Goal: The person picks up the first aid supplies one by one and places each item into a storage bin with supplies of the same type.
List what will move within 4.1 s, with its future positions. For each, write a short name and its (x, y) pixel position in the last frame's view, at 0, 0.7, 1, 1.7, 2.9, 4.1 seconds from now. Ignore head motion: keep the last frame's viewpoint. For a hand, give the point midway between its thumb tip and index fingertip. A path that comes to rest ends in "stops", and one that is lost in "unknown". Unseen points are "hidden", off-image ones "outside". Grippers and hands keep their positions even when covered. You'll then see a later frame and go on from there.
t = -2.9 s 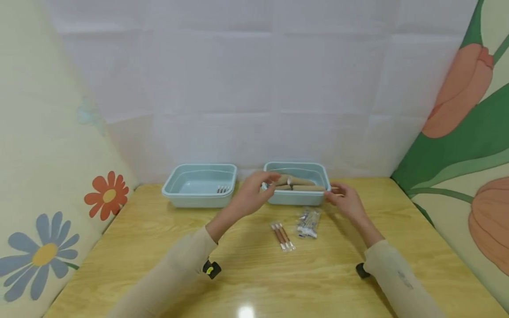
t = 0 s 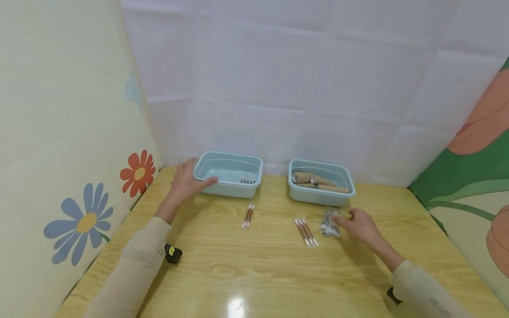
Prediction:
clear bag of cotton swabs: (330, 223) (330, 223) (328, 224) (324, 222) (315, 213) (278, 194)
right hand: (323, 214) (319, 223) (315, 223) (307, 223) (298, 210) (262, 191)

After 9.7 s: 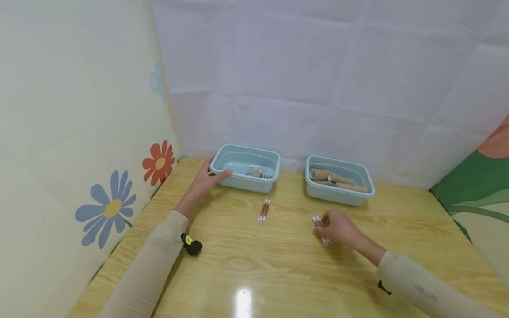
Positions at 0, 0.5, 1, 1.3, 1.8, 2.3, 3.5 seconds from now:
three-pack of brown iodine swabs: (321, 230) (324, 230) (323, 228) (321, 225) (316, 217) (309, 208) (289, 183)
right hand: (300, 227) (303, 226) (302, 222) (302, 218) (295, 209) (290, 203) (275, 178)

